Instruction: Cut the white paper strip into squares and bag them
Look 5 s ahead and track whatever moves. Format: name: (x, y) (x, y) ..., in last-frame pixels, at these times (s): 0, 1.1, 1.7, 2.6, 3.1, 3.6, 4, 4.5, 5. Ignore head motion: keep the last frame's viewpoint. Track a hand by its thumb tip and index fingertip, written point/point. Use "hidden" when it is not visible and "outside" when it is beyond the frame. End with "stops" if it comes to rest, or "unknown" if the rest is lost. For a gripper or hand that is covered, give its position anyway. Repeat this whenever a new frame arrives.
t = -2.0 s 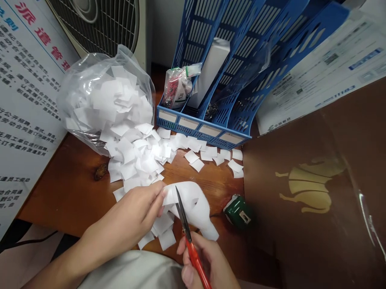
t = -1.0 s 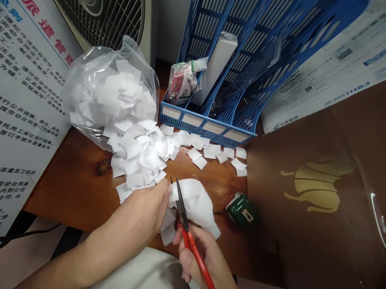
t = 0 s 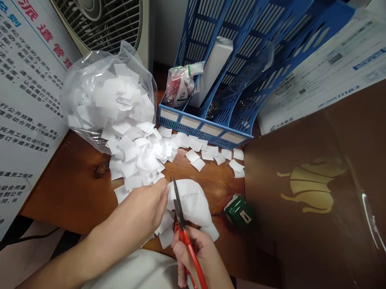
red-handled scissors: (182, 227) (226, 218) (229, 224) (223, 224) (250, 201) (235, 207) (241, 214) (233, 210) (233, 212)
white paper strip: (193, 202) (191, 189) (191, 189) (198, 200) (222, 189) (213, 189) (215, 190) (210, 191) (211, 192)
left hand: (168, 189)/(160, 203) (164, 157)/(141, 175) (181, 151)/(183, 155) (190, 204)/(185, 214) (195, 205)/(196, 212) (195, 195)/(182, 200) (192, 189)/(178, 195) (190, 190)/(179, 176) (192, 193)/(191, 191)
right hand: (172, 239)/(173, 250) (206, 216)/(208, 220) (209, 219)/(210, 221) (206, 216)/(204, 227) (209, 192)/(221, 184) (200, 193)/(209, 186) (207, 192)/(211, 189) (195, 195)/(195, 200) (193, 197)/(194, 205)

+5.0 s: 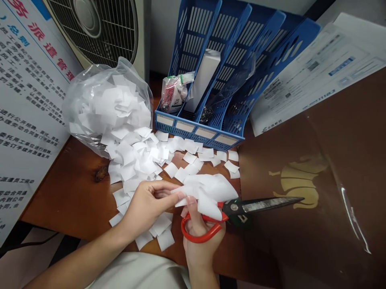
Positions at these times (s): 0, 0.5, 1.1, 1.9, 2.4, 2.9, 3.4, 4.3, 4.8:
red-handled scissors: (226, 210) (227, 214) (225, 208) (236, 243) (203, 204) (210, 203) (224, 196) (278, 173) (276, 188)
white paper strip: (205, 192) (205, 194) (204, 192) (177, 188) (190, 181) (181, 182) (181, 182) (213, 177) (209, 178)
left hand: (187, 193)/(186, 192) (186, 194)/(190, 193) (182, 193)/(188, 193) (163, 180)/(167, 184) (169, 186)/(173, 192) (164, 184)/(160, 194) (156, 181)/(153, 193) (171, 194)/(169, 205) (176, 189)/(182, 195)
right hand: (189, 197)/(190, 206) (189, 199)/(191, 209) (194, 194)/(196, 205) (203, 237)/(201, 251) (182, 201)/(187, 188) (189, 197)/(194, 194) (207, 191)/(213, 188) (248, 173)/(238, 174) (233, 181)/(237, 178)

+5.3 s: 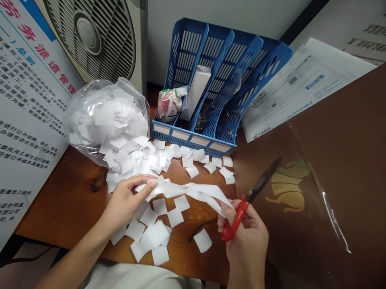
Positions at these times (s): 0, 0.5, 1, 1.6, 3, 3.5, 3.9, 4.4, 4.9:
red-handled scissors: (246, 201) (243, 236) (219, 235) (195, 235) (190, 225) (188, 223) (187, 222) (184, 223) (213, 220)
white paper strip: (190, 191) (171, 191) (177, 184) (188, 183) (192, 192) (193, 192) (193, 191) (193, 190) (170, 175)
left hand: (160, 182)/(160, 186) (162, 176)/(162, 181) (165, 170)/(166, 174) (169, 170)/(167, 178) (175, 180)/(175, 188) (175, 180)/(175, 188) (174, 179)/(174, 187) (173, 179)/(173, 187) (165, 165)/(164, 175)
right hand: (220, 200)/(229, 208) (213, 235)/(215, 229) unknown

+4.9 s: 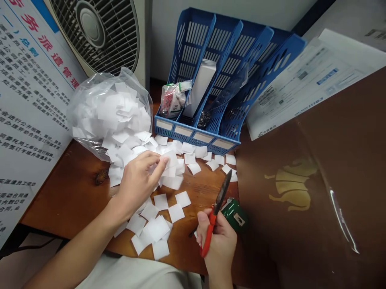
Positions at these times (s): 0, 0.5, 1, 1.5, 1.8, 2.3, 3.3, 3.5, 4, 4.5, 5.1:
red-handled scissors: (213, 216) (208, 219) (218, 216) (212, 209) (194, 196) (192, 209) stops
white paper strip: (171, 170) (172, 165) (171, 165) (173, 156) (165, 152) (186, 182) (193, 191) (189, 185) (204, 187) (212, 206) (219, 201)
left hand: (166, 159)/(166, 169) (168, 153)/(166, 166) (176, 189)/(177, 194) (169, 160)/(171, 162) (153, 142)/(159, 154) (174, 178)/(180, 187) (167, 185)/(170, 185) (170, 185)/(171, 183) (169, 180)/(168, 181) (170, 187)/(167, 184) (171, 190)/(166, 193)
right hand: (197, 210)/(201, 217) (193, 210)/(197, 218) (202, 210)/(202, 216) (203, 217)/(206, 215) (195, 206)/(196, 200) (185, 186)/(189, 171) (177, 196)/(164, 184) (171, 198)/(168, 192) (178, 189)/(166, 178) (174, 198)/(170, 176) (176, 181)/(174, 182)

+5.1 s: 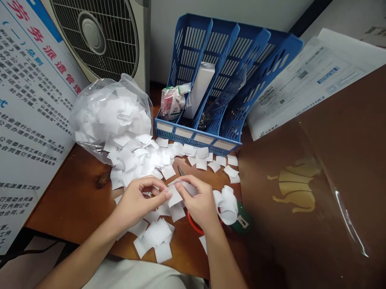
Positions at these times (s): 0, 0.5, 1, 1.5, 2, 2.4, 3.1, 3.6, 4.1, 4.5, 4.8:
red-handled scissors: (193, 214) (193, 214) (193, 214) (193, 214) (193, 214) (193, 214) (199, 198) (192, 216) (184, 239) (191, 229) (190, 223)
white paper strip: (220, 202) (225, 203) (229, 203) (229, 202) (196, 198) (200, 191) (183, 168) (168, 176) (173, 180) (185, 181) (192, 195)
left hand: (172, 192)/(167, 195) (179, 185)/(167, 189) (184, 190)/(181, 189) (182, 198)/(180, 200) (174, 191)/(168, 203) (172, 189)/(172, 188) (163, 166)/(161, 164) (164, 164)/(162, 163) (168, 169)/(166, 169) (172, 174)/(169, 173) (178, 183)/(171, 176)
right hand: (177, 183)/(175, 184) (183, 184)/(173, 182) (183, 186)/(177, 183) (182, 193)/(178, 196) (179, 218)/(173, 212) (202, 216)/(199, 208) (209, 208)/(209, 205) unknown

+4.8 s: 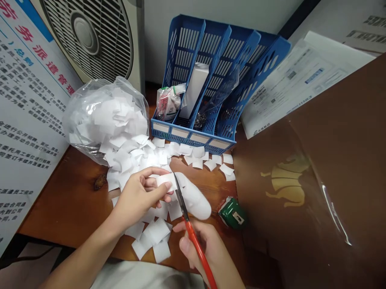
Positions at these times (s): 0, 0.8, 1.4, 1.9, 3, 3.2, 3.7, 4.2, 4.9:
red-handled scissors: (188, 222) (187, 221) (184, 220) (186, 225) (179, 212) stops
white paper strip: (189, 194) (193, 198) (191, 198) (189, 201) (195, 188) (195, 188) (189, 181) (187, 177) (183, 178)
left hand: (175, 183)/(169, 176) (176, 186)/(170, 179) (173, 185)/(167, 180) (173, 187)/(167, 181) (152, 170)/(144, 184) (155, 169)/(153, 181) (165, 182)/(157, 179) (177, 179)/(173, 174) (179, 178)/(177, 172)
right hand: (178, 235)/(176, 229) (183, 239)/(174, 232) (176, 227)/(173, 239) (173, 232)/(178, 243) (189, 225)/(188, 221) (185, 199)/(188, 198) (183, 179)/(180, 180) (184, 179)/(180, 174) (182, 185)/(175, 173)

